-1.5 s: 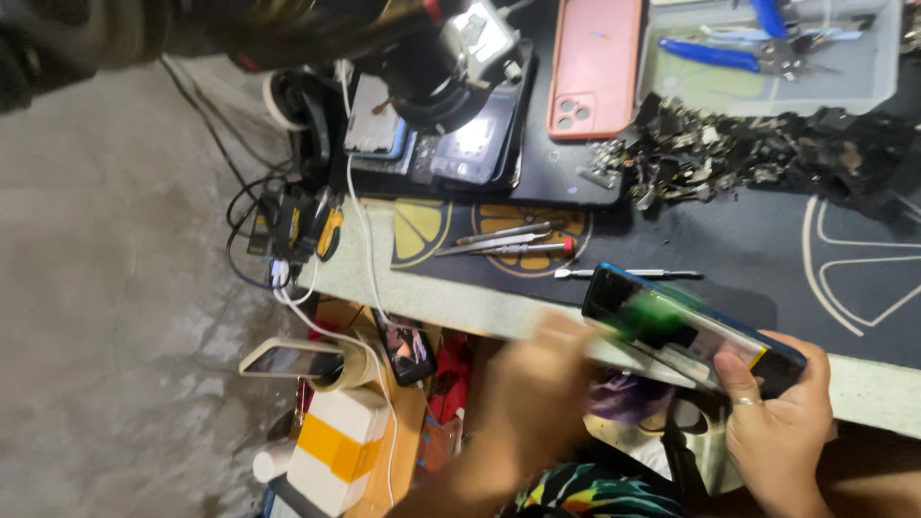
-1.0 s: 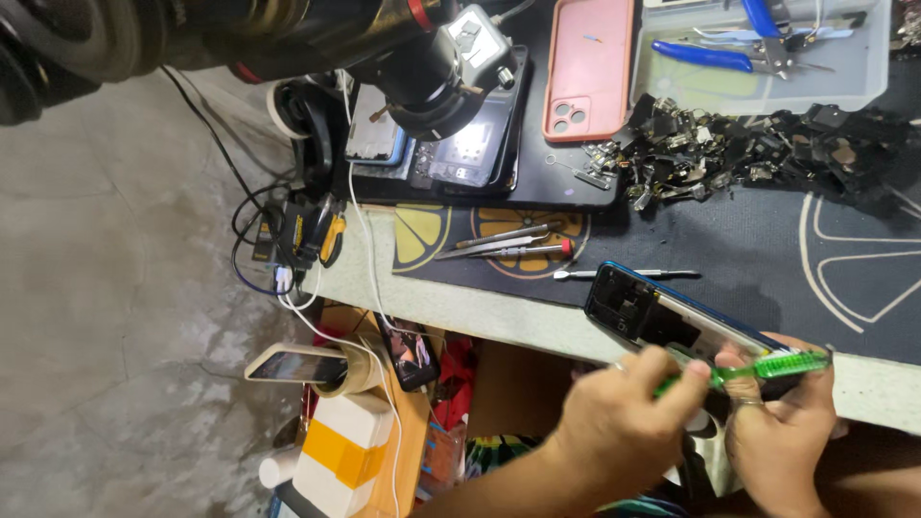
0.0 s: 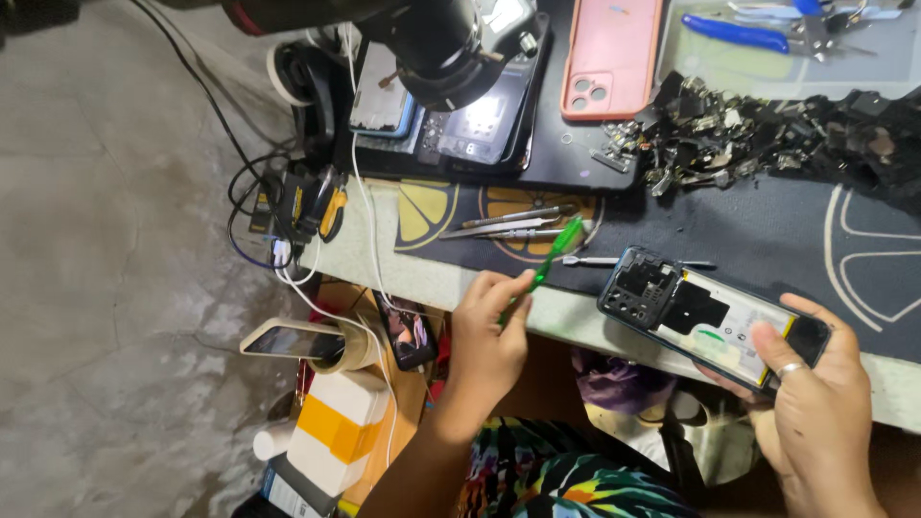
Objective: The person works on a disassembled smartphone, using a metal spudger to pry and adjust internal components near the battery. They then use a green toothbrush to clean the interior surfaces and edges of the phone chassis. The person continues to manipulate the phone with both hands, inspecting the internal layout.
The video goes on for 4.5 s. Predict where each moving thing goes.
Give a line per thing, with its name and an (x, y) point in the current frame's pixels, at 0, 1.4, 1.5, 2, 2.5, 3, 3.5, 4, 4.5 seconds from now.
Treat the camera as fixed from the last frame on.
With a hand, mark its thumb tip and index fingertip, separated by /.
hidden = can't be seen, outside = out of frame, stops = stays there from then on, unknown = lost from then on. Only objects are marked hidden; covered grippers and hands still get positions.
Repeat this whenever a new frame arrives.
disassembled smartphone: (714, 319) (688, 335) stops
green toothbrush: (547, 265) (575, 297) (568, 289) (516, 284) (536, 269) (497, 261) (533, 214) (599, 220) (617, 204)
metal spudger: (638, 262) (638, 262) (638, 262) (638, 262) (638, 262) (638, 262) (645, 258) (665, 256) (697, 257)
left hand: (530, 296)/(533, 272) (546, 323)/(561, 294) (536, 320)/(552, 290) (504, 311)/(500, 290) (525, 301)/(524, 280) (518, 279)/(508, 266) (522, 231)/(524, 217) (594, 230)/(570, 230) (588, 211)/(595, 190)
right hand: (765, 326)/(789, 297) (639, 267)/(632, 259) (634, 247)/(622, 251) (633, 201)/(626, 197) (595, 235)/(591, 207) (619, 211)/(633, 216) (713, 272)/(716, 254) (718, 269)/(720, 256) (753, 282)/(750, 267)

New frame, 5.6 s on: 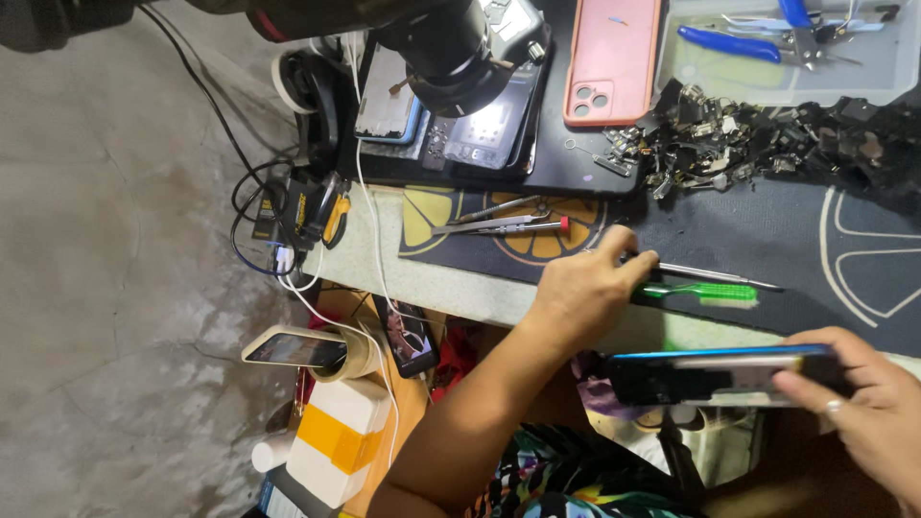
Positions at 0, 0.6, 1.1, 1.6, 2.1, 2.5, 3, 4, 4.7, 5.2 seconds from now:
disassembled smartphone: (722, 377) (754, 316) (751, 308) (748, 302) (752, 307) (752, 305) (751, 305) (751, 313) (736, 306) (740, 293)
green toothbrush: (673, 292) (474, 255) (660, 277) (733, 321) (586, 311) (646, 267) (620, 261) (608, 308) (689, 361) (556, 286)
metal spudger: (704, 273) (512, 251) stops
left hand: (626, 278)/(649, 258) (463, 271)/(464, 243) (626, 308)/(659, 275) (682, 338)/(696, 327) (558, 349)/(576, 318) (605, 308)/(640, 262) (591, 298)/(619, 260) (575, 349)/(603, 315) (648, 404)/(672, 376) (533, 321)/(547, 292)
right hand: (778, 380)/(785, 354) (798, 328)/(821, 304) (781, 341)/(812, 318) (777, 336)/(811, 318) (793, 326)/(831, 292) (793, 317)/(831, 303) (790, 324)/(827, 299) (788, 325)/(828, 299) (782, 319)/(812, 299) (751, 354)/(783, 319)

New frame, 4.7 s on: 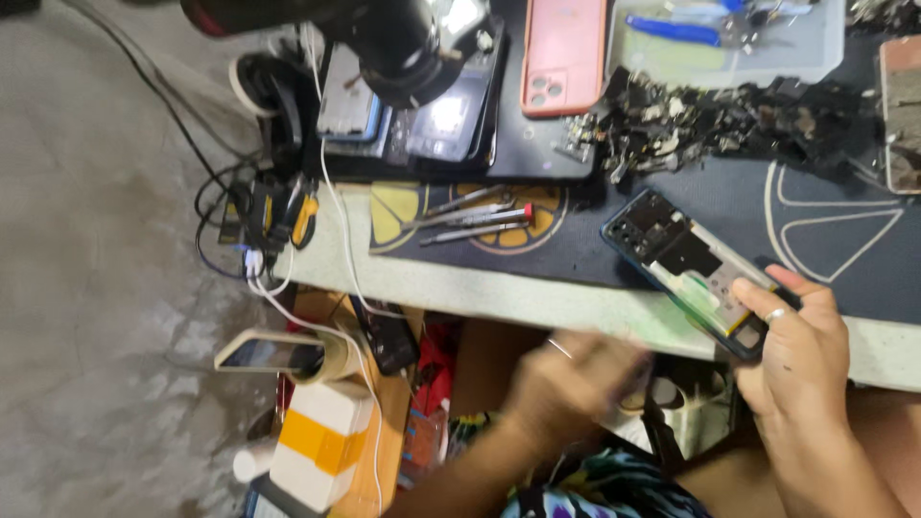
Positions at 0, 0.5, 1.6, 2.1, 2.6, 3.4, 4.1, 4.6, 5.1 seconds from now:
disassembled smartphone: (701, 273) (702, 259) (686, 284) (686, 284) (686, 284) (686, 284) (656, 273) (650, 272) (631, 283)
green toothbrush: (655, 328) (524, 264) (492, 234) stops
metal spudger: (473, 233) (473, 233) (473, 233) (473, 233) (465, 228) (446, 288) (539, 352) (572, 350) (575, 342)
left hand: (618, 373)/(639, 343) (504, 301)/(514, 270) (468, 243)/(471, 226) (431, 235)/(429, 224) (446, 236)/(443, 233) (500, 286)/(500, 273) (564, 321)/(567, 303) (585, 320)/(584, 298) (591, 312)/(589, 298)
right hand: (746, 283)/(775, 262) (718, 319)/(748, 283) (696, 332)/(685, 358) (793, 189)/(793, 197) (817, 185)/(805, 201) (681, 312)/(694, 246) (651, 315)/(648, 256) (646, 309)/(652, 253) (619, 309)/(642, 252)

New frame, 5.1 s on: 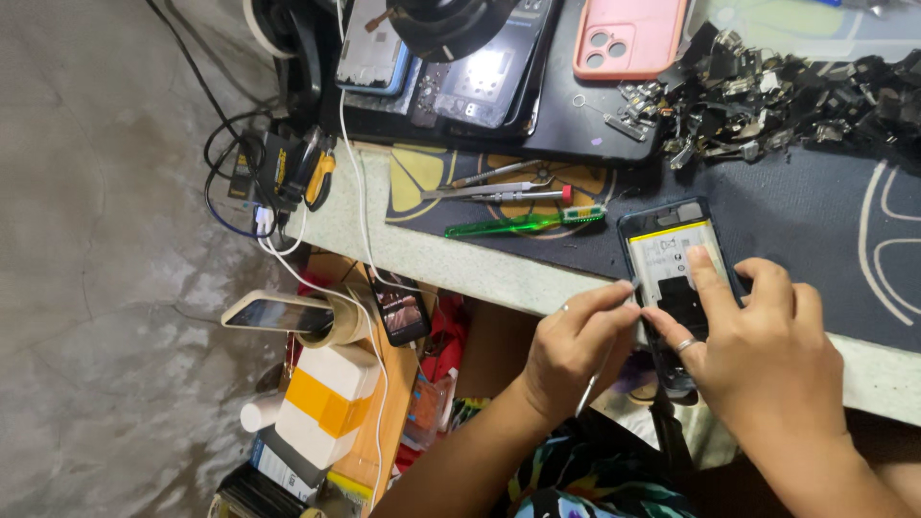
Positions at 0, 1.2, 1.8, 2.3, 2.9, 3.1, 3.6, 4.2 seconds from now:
metal spudger: (606, 354) (603, 285) (602, 281) (606, 280) (602, 278) (608, 270) (598, 256) (641, 269)
left hand: (630, 321)/(630, 308) (630, 288)/(631, 266) (633, 285)/(633, 269) (635, 286)/(637, 270) (639, 282)/(636, 269) (641, 275)/(639, 259) (635, 266)/(630, 249) (642, 250)/(644, 241)
right hand: (661, 318)/(701, 257) (646, 382)/(674, 284) (644, 384)/(675, 287) stops

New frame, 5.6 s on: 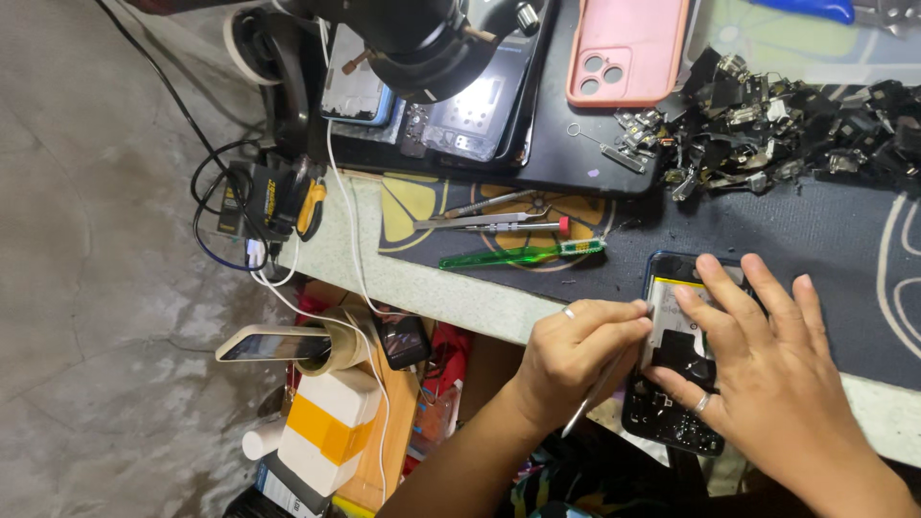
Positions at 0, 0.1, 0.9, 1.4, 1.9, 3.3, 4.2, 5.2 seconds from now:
metal spudger: (606, 374) (608, 365) (605, 343) (611, 330) (601, 348) (602, 334) (609, 324) (610, 331)
left hand: (637, 336)/(640, 321) (638, 325)/(639, 313) (639, 303)/(631, 303) (644, 297)/(631, 297) (642, 307)/(631, 304) (643, 294)/(635, 292) (646, 279)/(639, 281) (648, 279)/(632, 292)

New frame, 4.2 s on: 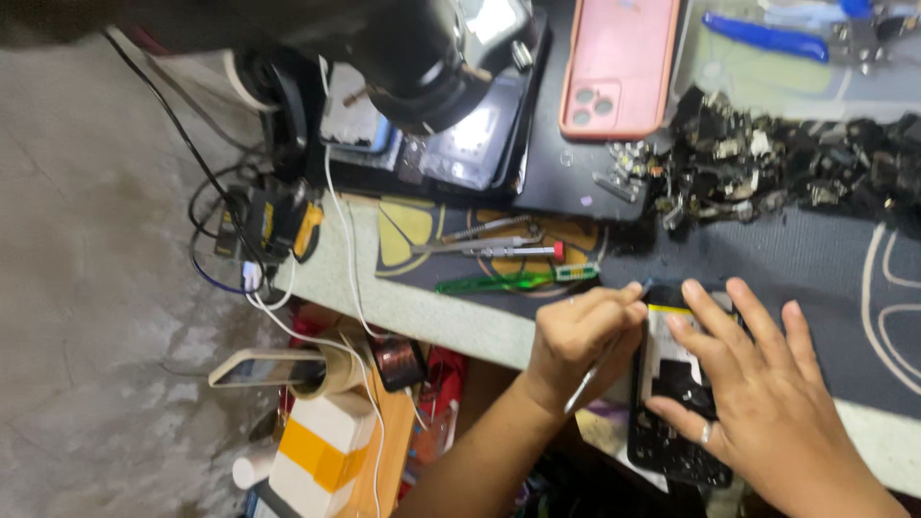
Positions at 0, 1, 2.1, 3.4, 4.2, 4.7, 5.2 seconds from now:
disassembled smartphone: (686, 383) (686, 383) (686, 383) (686, 383) (700, 399) (690, 382) (690, 382)
metal spudger: (606, 353) (608, 360) (604, 348) (626, 367) (580, 360) (547, 356) (588, 355)
left hand: (641, 309)/(634, 312) (643, 309)/(628, 321) (642, 309)/(634, 313) (635, 310)/(629, 306) (602, 352)/(629, 308) (614, 330)/(608, 306) (625, 319)/(620, 311)
right hand: (656, 404)/(680, 316) (662, 404)/(688, 317) (666, 410)/(687, 318) (676, 412)/(680, 321) (675, 424)/(680, 339) (670, 411)/(673, 333) (671, 414)/(676, 326)

